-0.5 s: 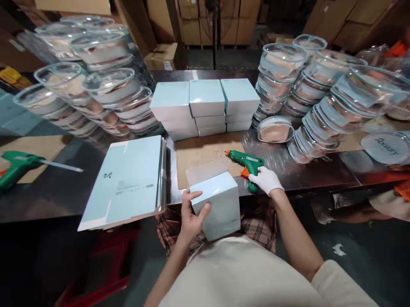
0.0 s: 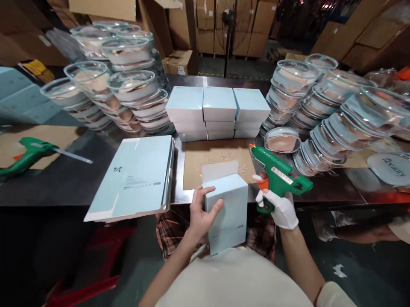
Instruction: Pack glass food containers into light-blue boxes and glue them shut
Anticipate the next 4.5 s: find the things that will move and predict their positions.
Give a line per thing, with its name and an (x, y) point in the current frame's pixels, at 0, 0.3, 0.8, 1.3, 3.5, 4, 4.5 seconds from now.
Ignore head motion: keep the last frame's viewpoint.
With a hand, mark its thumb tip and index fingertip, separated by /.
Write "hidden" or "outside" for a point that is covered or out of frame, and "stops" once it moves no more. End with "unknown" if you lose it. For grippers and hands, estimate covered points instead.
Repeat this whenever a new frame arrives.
green hot glue gun: (279, 174) (253, 204) (261, 192) (258, 173) (254, 169) stops
light-blue carton: (227, 211) (228, 222) (225, 216) (217, 219) hidden hidden (185, 220)
left hand: (218, 201)/(213, 191) (226, 204)/(221, 195) (218, 206)/(214, 197) (207, 209)/(201, 201) unknown
right hand: (261, 189)/(262, 197) (246, 213)/(247, 207) (255, 202)/(259, 201) (258, 173)/(263, 187) (261, 167)/(260, 160) (239, 167)/(235, 165) (285, 183)/(285, 186)

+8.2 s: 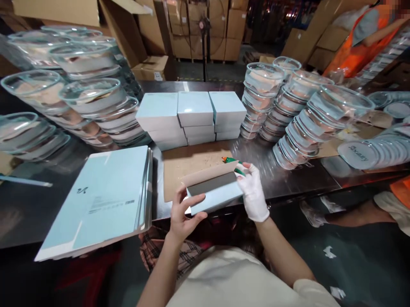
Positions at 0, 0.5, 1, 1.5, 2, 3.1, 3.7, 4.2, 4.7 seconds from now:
green hot glue gun: (236, 166) (245, 173) (254, 169) (234, 201) (251, 182) (240, 172) stops
light-blue carton: (213, 191) (188, 209) (216, 217) (218, 225) (215, 219) (209, 228) (206, 230) (206, 229) (214, 228)
left hand: (204, 214)/(200, 198) (180, 223)/(172, 211) (205, 205)/(203, 198) (216, 205)/(213, 198) (206, 207)/(203, 200) (191, 213)/(175, 197) (190, 213)/(188, 211) (188, 207)/(186, 206) (200, 205)/(188, 195)
right hand: (241, 176)/(243, 169) (245, 180)/(249, 183) (251, 182)/(245, 183) (232, 216)/(233, 213) (245, 195)/(248, 195) (226, 216)/(216, 196) (230, 171)/(228, 171) (232, 178)/(229, 171) (220, 206)/(216, 196)

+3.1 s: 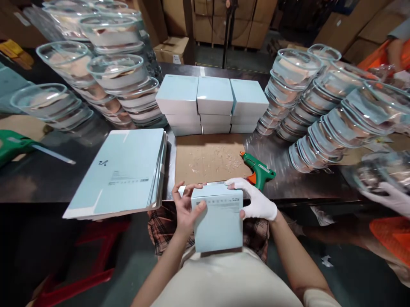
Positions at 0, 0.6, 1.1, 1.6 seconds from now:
left hand: (202, 201)/(188, 183) (200, 200)/(198, 198) (199, 195)/(197, 193) (212, 194)/(200, 182)
right hand: (236, 210)/(228, 189) (244, 166)/(240, 165) (245, 173)/(241, 165) (232, 199)/(228, 188)

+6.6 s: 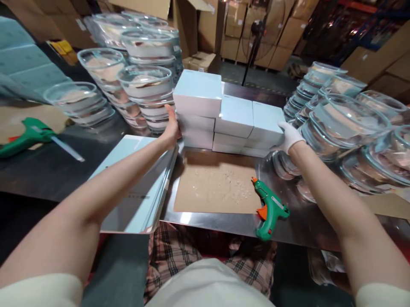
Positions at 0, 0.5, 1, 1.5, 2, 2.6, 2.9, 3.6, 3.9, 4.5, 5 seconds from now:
green hot glue gun: (270, 206) (270, 206) (270, 206) (273, 207) (278, 195) (275, 204) (285, 192) (274, 195) (273, 200) (275, 185) (292, 214)
left hand: (167, 106)/(192, 114) (177, 98)/(188, 104) (203, 257)/(216, 233) (228, 230)/(230, 214) (227, 229)/(229, 216) (226, 228)/(230, 217) (226, 227)/(229, 218) (242, 233)/(245, 221) stops
right hand: (277, 120)/(277, 124) (268, 118)/(267, 122) (277, 221)/(280, 228) (273, 218)/(275, 223) (277, 206)/(280, 210) (285, 216)/(280, 203) (289, 204)/(288, 200) (283, 206)/(281, 193) (281, 205)/(278, 193) (281, 200)/(281, 191) (293, 235)/(283, 227)

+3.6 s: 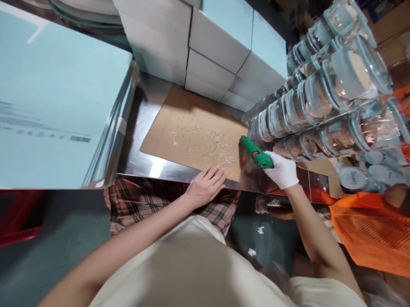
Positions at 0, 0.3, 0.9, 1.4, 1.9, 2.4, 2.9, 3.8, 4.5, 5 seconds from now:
green hot glue gun: (257, 153) (255, 158) (261, 143) (272, 170) (270, 174) (267, 168) (265, 162) (281, 169) (270, 180) (274, 183)
brown cardboard mat: (195, 132) (195, 133) (196, 132) (199, 134) (199, 133) (199, 132) (197, 133) (198, 133) (208, 135) (210, 137)
left hand: (223, 185)/(227, 175) (223, 185)/(227, 175) (223, 185)/(228, 175) (223, 185)/(228, 176) (223, 185)/(228, 176) (223, 184)/(227, 175) (223, 184)/(226, 175) (221, 185)/(228, 175) (231, 189)/(235, 170) (231, 189)/(236, 171)
right hand: (263, 163)/(263, 152) (262, 163)/(261, 151) (264, 158)/(264, 150) (267, 186)/(260, 180) (264, 190)/(259, 184) (259, 178)/(257, 177) (258, 173)/(258, 175) (281, 182)/(273, 178) (270, 190)/(264, 185) (273, 189)/(260, 192)

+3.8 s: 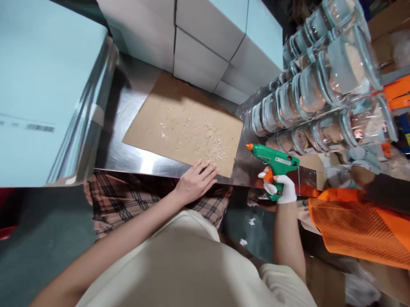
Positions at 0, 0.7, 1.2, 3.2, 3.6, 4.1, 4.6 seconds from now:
green hot glue gun: (274, 164) (263, 175) (267, 178) (256, 146) stops
light-blue carton: (37, 94) (37, 94) (37, 94) (37, 94) (37, 94) (105, 188) (172, 216)
brown cardboard mat: (187, 125) (199, 127) stops
left hand: (213, 180)/(221, 170) (224, 184)/(228, 164) (223, 184)/(229, 165) (196, 158)/(211, 150) outside (66, 185)/(31, 151) (163, 211)/(167, 188)
right hand: (273, 176)/(265, 172) (262, 184)/(257, 180) (265, 183)/(253, 186) (244, 174)/(250, 155) (254, 169)/(253, 156) (218, 185)/(226, 170) (202, 211)/(186, 212)

